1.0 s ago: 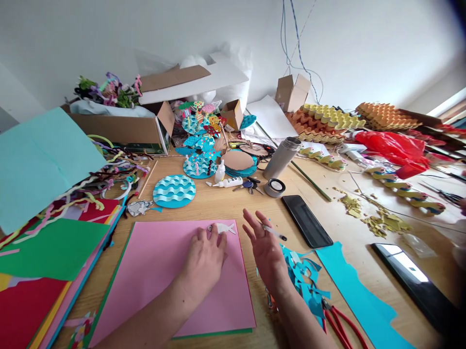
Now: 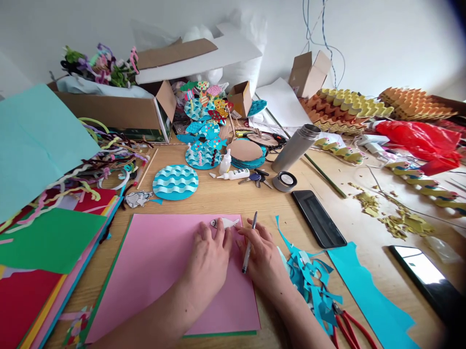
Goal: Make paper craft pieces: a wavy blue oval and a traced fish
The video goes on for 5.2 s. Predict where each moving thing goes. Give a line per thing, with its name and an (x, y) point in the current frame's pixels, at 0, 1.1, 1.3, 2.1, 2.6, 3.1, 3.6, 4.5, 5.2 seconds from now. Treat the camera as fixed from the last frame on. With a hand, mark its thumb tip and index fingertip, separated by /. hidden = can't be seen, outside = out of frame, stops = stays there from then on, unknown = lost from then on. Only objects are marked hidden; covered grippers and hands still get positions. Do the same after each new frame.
left hand: (221, 250)/(230, 229) (220, 252)/(229, 228) (220, 253)/(228, 227) (226, 254)/(229, 230) (230, 254)/(230, 230) (229, 254)/(230, 230) (232, 252)/(230, 228) (227, 254)/(230, 231) (231, 253)/(230, 229)
right hand: (244, 243)/(234, 229) (245, 246)/(232, 226) (247, 248)/(233, 227) (250, 247)/(236, 225) stops

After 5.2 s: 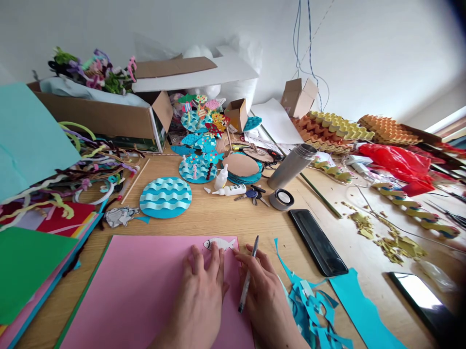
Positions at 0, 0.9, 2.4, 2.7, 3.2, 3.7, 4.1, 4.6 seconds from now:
gray pen: (249, 274) (256, 274) (252, 272) (251, 272) (278, 270) (236, 228) (228, 223) (226, 226)
right hand: (249, 280)/(233, 255) (249, 270)/(238, 256) (247, 273)/(234, 257) (247, 274)/(234, 258) (264, 262)/(254, 246) (220, 223)/(218, 230) (214, 222)/(216, 231) (218, 222)/(217, 235)

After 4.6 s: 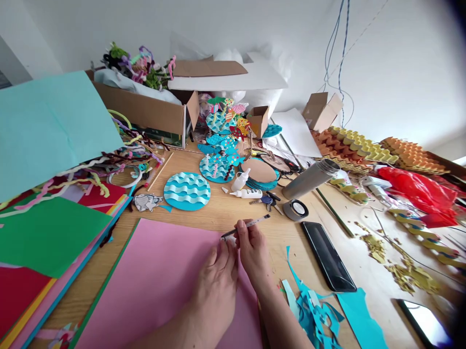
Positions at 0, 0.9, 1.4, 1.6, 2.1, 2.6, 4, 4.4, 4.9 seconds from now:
gray pen: (246, 226) (242, 226) (244, 227) (245, 226) (249, 226) (247, 226) (262, 235) (260, 237) (259, 238)
right hand: (240, 221)/(236, 233) (236, 224)/(234, 234) (238, 223)/(235, 232) (239, 222)/(236, 230) (245, 220)/(242, 232) (239, 222)/(240, 229) (246, 229)/(245, 234) (246, 231)/(246, 238) (246, 230)/(246, 238)

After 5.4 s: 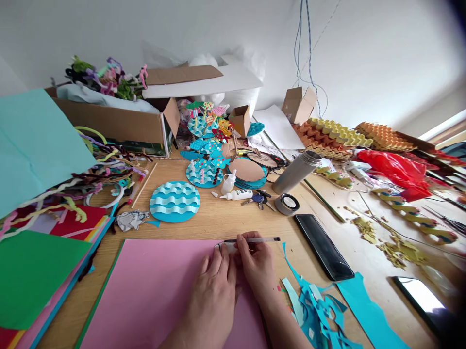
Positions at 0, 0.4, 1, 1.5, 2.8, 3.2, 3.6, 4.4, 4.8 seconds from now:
gray pen: (252, 239) (252, 239) (253, 239) (251, 236) (247, 230) (249, 230) (252, 230) (249, 232) (249, 232)
right hand: (238, 234)/(239, 243) (238, 235)/(240, 242) (240, 234)/(241, 243) (238, 232)/(239, 240) (235, 227)/(236, 237) (238, 225)/(238, 235) (242, 225)/(242, 236) (237, 229)/(238, 238) (236, 229)/(238, 239)

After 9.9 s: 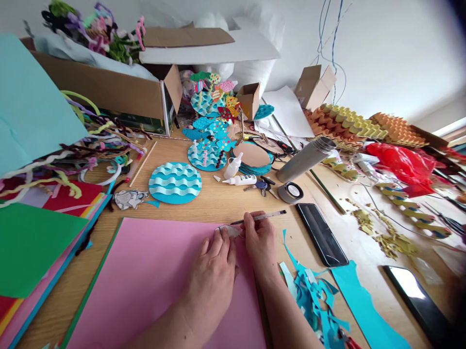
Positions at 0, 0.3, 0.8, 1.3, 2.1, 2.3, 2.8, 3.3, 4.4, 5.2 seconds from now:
left hand: (237, 262)/(234, 238) (237, 262)/(234, 238) (236, 262)/(234, 238) (236, 261)/(234, 236) (232, 261)/(234, 237) (233, 261)/(234, 237) (232, 260)/(234, 237) (232, 260)/(233, 238) (234, 259)/(234, 239) (240, 259)/(244, 239)
right hand: (246, 211)/(245, 222) (245, 212)/(245, 222) (248, 212)/(247, 223) (249, 212)/(248, 222) (253, 214)/(251, 224) (250, 215)/(248, 224) (250, 215)/(248, 225) (249, 215)/(246, 225) (254, 217)/(252, 226) (255, 219)/(252, 227)

